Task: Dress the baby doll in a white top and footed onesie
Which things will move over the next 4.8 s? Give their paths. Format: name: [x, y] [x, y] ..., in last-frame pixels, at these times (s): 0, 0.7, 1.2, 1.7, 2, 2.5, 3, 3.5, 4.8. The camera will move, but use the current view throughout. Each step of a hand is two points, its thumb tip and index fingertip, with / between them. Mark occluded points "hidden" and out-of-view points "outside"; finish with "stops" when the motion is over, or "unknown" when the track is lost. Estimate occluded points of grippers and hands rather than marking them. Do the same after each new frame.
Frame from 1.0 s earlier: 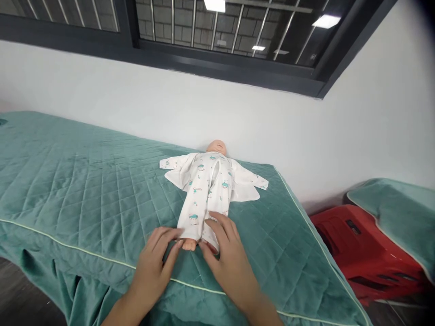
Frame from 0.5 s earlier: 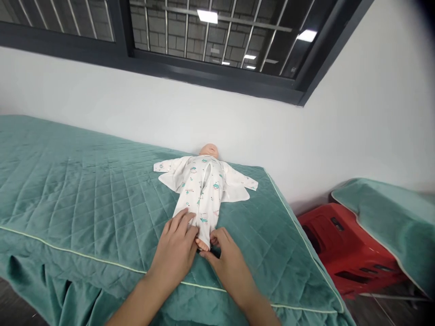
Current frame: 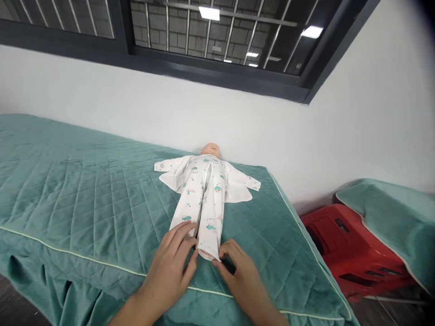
white long-sleeved baby top: [207, 177] [207, 177] [207, 177] [207, 177] [209, 175] [209, 176] [208, 178] [205, 173] [209, 167]
left hand: [192, 251]/[199, 242] [182, 247]/[197, 239] [172, 213]/[173, 203] [190, 192]/[193, 186] [187, 191]/[190, 189] [185, 187]/[186, 189] [166, 178]/[158, 177] [165, 175]/[164, 176] [204, 177]/[207, 180]
right hand: [218, 259]/[221, 262] [234, 226]/[231, 228] [227, 209]/[221, 199] [227, 204]/[224, 207] [225, 204]/[222, 208] [233, 196]/[231, 201] [248, 199]/[252, 201] [213, 194]/[212, 196] [217, 157]/[215, 156]

